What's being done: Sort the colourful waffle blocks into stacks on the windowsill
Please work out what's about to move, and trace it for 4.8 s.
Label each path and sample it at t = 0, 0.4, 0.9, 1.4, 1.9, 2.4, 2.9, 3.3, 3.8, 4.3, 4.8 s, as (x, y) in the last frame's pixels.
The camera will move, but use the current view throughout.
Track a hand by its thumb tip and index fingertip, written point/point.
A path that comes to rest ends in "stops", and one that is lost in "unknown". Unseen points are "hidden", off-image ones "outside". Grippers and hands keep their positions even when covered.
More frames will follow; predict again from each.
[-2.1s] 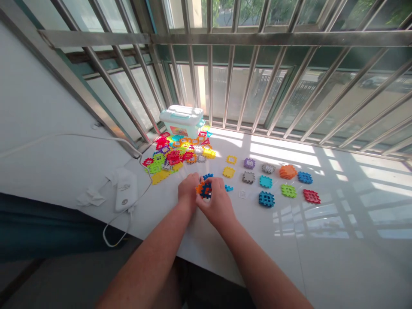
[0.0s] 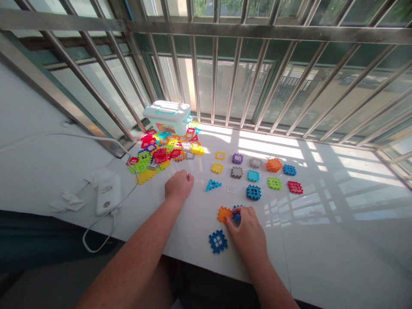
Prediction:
blue window waffle block: (237, 214) (245, 215) (254, 222) (259, 222) (262, 222) (297, 172) (291, 168) stops
teal-blue window waffle block: (218, 241) (218, 241) (218, 241) (218, 241) (218, 241) (218, 241) (218, 241) (218, 241) (218, 241) (218, 241) (235, 242)
right hand: (231, 217)/(235, 214) (237, 216)/(242, 213) (253, 227)/(263, 216) (257, 228)/(265, 218) (260, 225)/(270, 218) (291, 176)/(305, 170) (286, 169)/(298, 163) (286, 170)/(297, 165) (285, 170)/(296, 164) (238, 225)/(238, 222) (242, 256)/(240, 254)

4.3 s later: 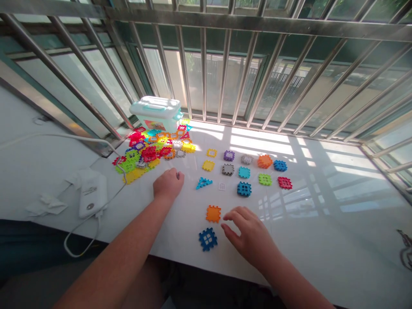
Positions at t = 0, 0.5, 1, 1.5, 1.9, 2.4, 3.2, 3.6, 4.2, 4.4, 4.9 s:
teal-blue window waffle block: (208, 239) (225, 239) (239, 229) (243, 221) (248, 208) (245, 187) stops
orange square waffle block: (213, 214) (213, 214) (213, 214) (213, 214) (213, 214) (213, 214) (213, 214) (215, 220) (248, 219) (249, 219) (271, 201)
right hand: (227, 223)/(227, 220) (232, 252)/(229, 250) (238, 237)/(246, 226) (242, 230)/(249, 214) (245, 214)/(255, 203) (243, 192)/(252, 183) (237, 198)/(241, 191) (217, 232)/(214, 227) (252, 228)/(256, 216) (246, 225)/(253, 213) (266, 205)/(277, 196)

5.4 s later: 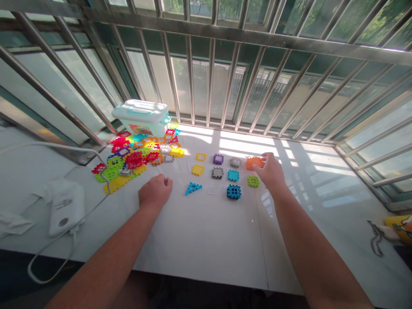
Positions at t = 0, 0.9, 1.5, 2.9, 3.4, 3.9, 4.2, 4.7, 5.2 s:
orange square waffle block: (256, 161) (257, 164) (250, 180) (250, 178) (253, 179) (255, 178) (255, 178) (255, 178) (263, 188)
right hand: (254, 166)/(261, 157) (255, 170)/(262, 161) (251, 186)/(251, 177) (251, 184)/(252, 176) (253, 185)/(256, 177) (254, 183)/(257, 176) (253, 183)/(256, 176) (255, 183)/(258, 176) (259, 193)/(266, 186)

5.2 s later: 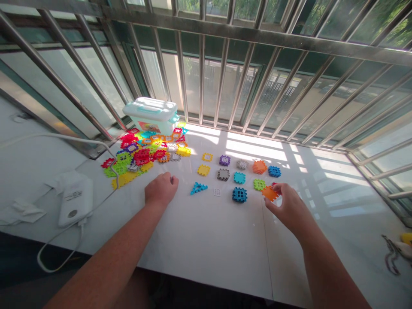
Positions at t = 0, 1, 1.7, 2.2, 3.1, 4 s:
orange square waffle block: (270, 193) (265, 214) (266, 168) (262, 165) stops
right hand: (266, 198)/(273, 191) (265, 220)/(273, 215) (266, 174)/(275, 168) (261, 171)/(270, 165) (259, 170)/(269, 165) (265, 172)/(263, 168)

